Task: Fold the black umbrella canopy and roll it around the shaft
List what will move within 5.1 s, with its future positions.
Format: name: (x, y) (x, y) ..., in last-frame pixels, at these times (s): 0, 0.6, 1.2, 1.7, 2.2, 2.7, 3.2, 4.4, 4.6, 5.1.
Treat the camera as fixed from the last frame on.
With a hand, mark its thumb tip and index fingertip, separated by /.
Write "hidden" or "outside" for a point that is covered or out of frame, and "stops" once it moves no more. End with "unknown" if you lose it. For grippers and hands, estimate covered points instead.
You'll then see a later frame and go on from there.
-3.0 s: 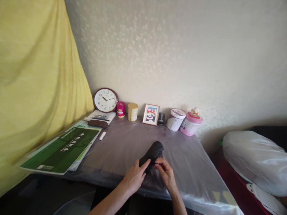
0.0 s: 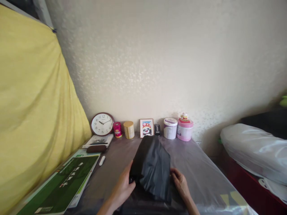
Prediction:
black folding umbrella: (150, 167) (142, 158) (151, 166) (160, 175) (159, 176) (159, 179) (158, 179) (162, 179) (163, 178) (159, 177)
left hand: (135, 179)/(136, 169) (134, 184)/(131, 184) (144, 192)/(146, 176) (144, 197)/(145, 172) (142, 201)/(146, 175) (146, 200)/(152, 182) (155, 203)/(155, 176) (149, 206)/(152, 176) stops

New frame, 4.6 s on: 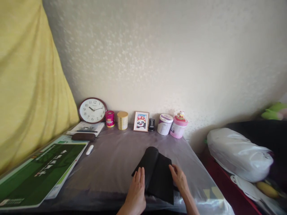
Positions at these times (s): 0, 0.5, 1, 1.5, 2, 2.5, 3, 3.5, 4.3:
left hand: (138, 198)/(143, 169) (138, 200)/(142, 169) (138, 196)/(140, 171) (144, 193)/(148, 173) (139, 193)/(144, 169) (139, 194)/(142, 168) (140, 196)/(142, 168) (140, 192)/(142, 167) (140, 194)/(141, 168)
right hand: (171, 165)/(170, 166) (157, 163)/(156, 158) (144, 159)/(145, 155) (140, 160)/(138, 164) (142, 163)/(138, 164) (148, 147)/(144, 149) (149, 152)/(146, 151) (170, 163)/(168, 165) (148, 152)/(149, 151)

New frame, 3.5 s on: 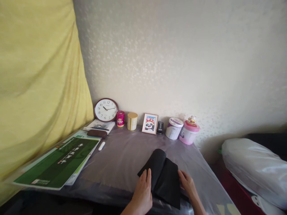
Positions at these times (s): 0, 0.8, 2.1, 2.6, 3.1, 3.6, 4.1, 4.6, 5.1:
right hand: (179, 170)/(177, 172) (157, 155)/(157, 154) (149, 164)/(146, 163) (155, 153)/(151, 152) (150, 164)/(145, 165) (168, 154)/(167, 152) (172, 170)/(171, 170) (173, 165)/(169, 165) (155, 153)/(156, 151)

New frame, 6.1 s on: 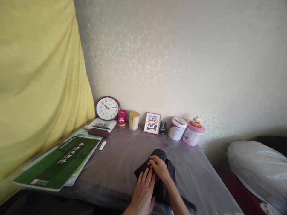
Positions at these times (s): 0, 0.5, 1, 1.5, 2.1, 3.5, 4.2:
left hand: (154, 197)/(156, 172) (148, 202)/(153, 173) (145, 203)/(151, 173) (145, 202)/(151, 172) (144, 201)/(150, 171) (143, 201)/(147, 173) (142, 196)/(145, 179)
right hand: (151, 160)/(149, 158) (155, 160)/(151, 157) (155, 161)/(150, 158) (171, 156)/(169, 154) (174, 168)/(173, 168) (159, 152)/(160, 150) (150, 156)/(148, 154)

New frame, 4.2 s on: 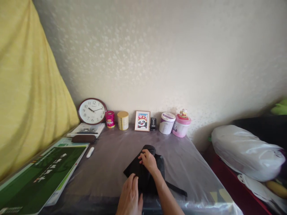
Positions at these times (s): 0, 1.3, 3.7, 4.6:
black folding umbrella: (145, 171) (147, 169) (152, 170) (151, 174)
left hand: (137, 194)/(139, 177) (135, 198)/(141, 169) (141, 193)/(138, 171) (138, 195)/(140, 171)
right hand: (142, 154)/(140, 152) (150, 148)/(147, 146) unknown

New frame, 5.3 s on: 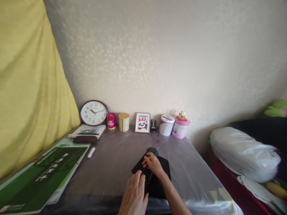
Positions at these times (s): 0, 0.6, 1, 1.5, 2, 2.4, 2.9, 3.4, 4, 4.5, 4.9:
left hand: (142, 195)/(144, 175) (138, 205)/(145, 172) (140, 200)/(144, 170) (139, 196)/(145, 170) (138, 198)/(141, 171) (138, 197)/(141, 173) (138, 195)/(137, 172) (140, 191)/(140, 176) (142, 188)/(143, 171) (142, 192)/(142, 171) (139, 195)/(141, 170)
right hand: (145, 157)/(145, 156) (146, 159)/(143, 160) (160, 150)/(159, 148) (166, 167)/(165, 166) (152, 157)/(153, 153) (145, 157)/(147, 153) (144, 159)/(144, 155) (143, 161)/(141, 159) (142, 164)/(138, 164) (147, 151)/(144, 152) (167, 157)/(165, 157)

